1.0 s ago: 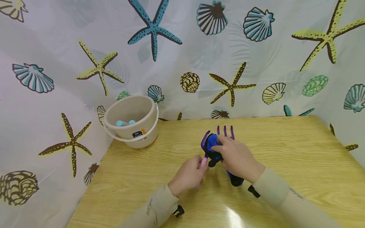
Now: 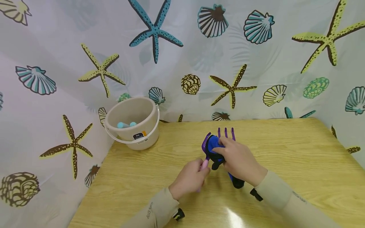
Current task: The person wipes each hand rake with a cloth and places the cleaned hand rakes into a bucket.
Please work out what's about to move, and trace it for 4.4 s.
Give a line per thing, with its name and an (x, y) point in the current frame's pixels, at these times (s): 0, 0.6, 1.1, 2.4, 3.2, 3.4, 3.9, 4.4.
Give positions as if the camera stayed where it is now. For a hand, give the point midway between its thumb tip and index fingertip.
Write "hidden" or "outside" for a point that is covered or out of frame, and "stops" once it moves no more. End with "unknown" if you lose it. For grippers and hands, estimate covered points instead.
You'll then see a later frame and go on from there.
blue and black cloth: (220, 156) (230, 152) (229, 145) (215, 147) (216, 141) (217, 145) (219, 154) (229, 157)
right hand: (218, 153) (227, 148) (226, 142) (215, 144) (215, 139) (216, 142) (219, 152) (226, 155)

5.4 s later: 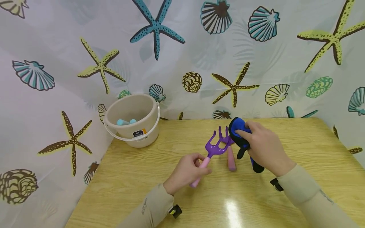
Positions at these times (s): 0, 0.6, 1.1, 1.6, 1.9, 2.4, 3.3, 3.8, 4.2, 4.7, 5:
purple hand rake with pink handle: (208, 159) (206, 158) (203, 158) (203, 159) (203, 165) (208, 163) (207, 163) (209, 167) (211, 164) (211, 164) (209, 171)
blue and black cloth: (242, 141) (231, 149) (222, 153) (219, 150) (216, 161) (217, 151) (214, 150) (218, 152) (225, 157) (223, 146) (218, 151)
left hand: (209, 163) (209, 161) (206, 162) (205, 165) (206, 166) (210, 165) (209, 166) (212, 169) (212, 167) (213, 169) (212, 172)
right hand: (239, 138) (229, 144) (222, 150) (219, 148) (216, 156) (216, 145) (212, 146) (217, 148) (222, 157) (222, 146) (216, 149)

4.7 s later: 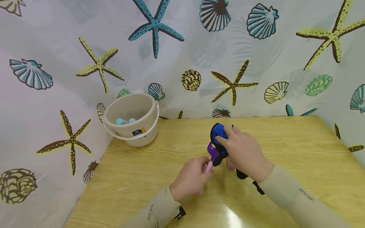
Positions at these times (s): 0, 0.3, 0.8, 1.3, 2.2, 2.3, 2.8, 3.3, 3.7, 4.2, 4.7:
purple hand rake with pink handle: (210, 163) (208, 170) (209, 167) (208, 162) (203, 154) (202, 154) (209, 162) (210, 159) (206, 164) (211, 166) (212, 164)
blue and black cloth: (222, 145) (217, 150) (220, 155) (223, 155) (227, 148) (224, 148) (222, 145) (225, 150) (215, 155) (221, 142) (236, 147)
left hand: (212, 168) (211, 171) (210, 169) (210, 166) (208, 158) (208, 160) (212, 168) (214, 165) (210, 167) (213, 174) (213, 172)
right hand: (221, 146) (215, 148) (217, 151) (220, 152) (221, 145) (220, 145) (220, 142) (222, 147) (215, 150) (220, 139) (226, 135)

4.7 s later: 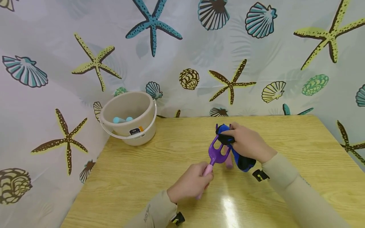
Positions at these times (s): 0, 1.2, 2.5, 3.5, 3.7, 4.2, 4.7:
purple hand rake with pink handle: (211, 165) (203, 156) (202, 157) (202, 156) (203, 157) (201, 162) (206, 160)
blue and black cloth: (234, 148) (230, 149) (219, 156) (223, 146) (223, 146) (210, 155) (219, 143)
left hand: (212, 173) (208, 161) (207, 162) (207, 161) (208, 162) (207, 162) (210, 166)
right hand: (224, 135) (226, 141) (216, 151) (220, 141) (220, 141) (209, 150) (219, 138)

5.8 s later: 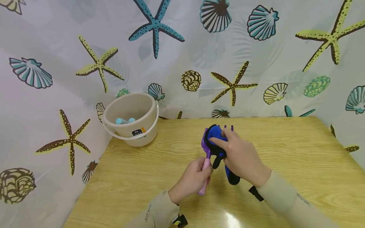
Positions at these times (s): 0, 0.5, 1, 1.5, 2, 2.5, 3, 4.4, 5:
purple hand rake with pink handle: (207, 160) (207, 161) (205, 157) (203, 186) (203, 189) (205, 160) (208, 164) (121, 108) (137, 116)
blue and black cloth: (218, 149) (228, 145) (223, 159) (211, 159) (210, 152) (218, 157) (230, 146) (240, 155) (243, 160)
left hand: (212, 166) (212, 167) (211, 163) (213, 167) (211, 170) (210, 166) (212, 172) (123, 113) (134, 114)
right hand: (218, 144) (225, 137) (218, 149) (209, 153) (208, 148) (218, 151) (226, 139) (229, 142) (230, 146)

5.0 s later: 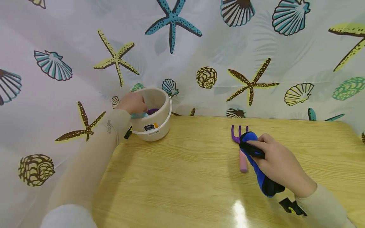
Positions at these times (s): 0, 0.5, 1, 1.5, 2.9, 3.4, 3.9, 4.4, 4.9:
purple hand rake with pink handle: (150, 111) (147, 113) (144, 114) (140, 116) stops
purple hand rake with pink handle: (241, 149) (241, 149) (241, 149) (241, 149) (244, 146) (234, 145) (227, 145) (226, 150) (222, 155)
blue and black cloth: (258, 164) (260, 165) (273, 164) (278, 168) (285, 175) (276, 171) (255, 156) (241, 154) (231, 153)
left hand: (147, 110) (148, 111) (156, 106) (207, 133) (240, 156) (231, 154) (219, 150) (219, 157) (218, 160)
right hand: (246, 148) (248, 150) (261, 148) (266, 152) (273, 158) (264, 155) (248, 143) (233, 143) (225, 147)

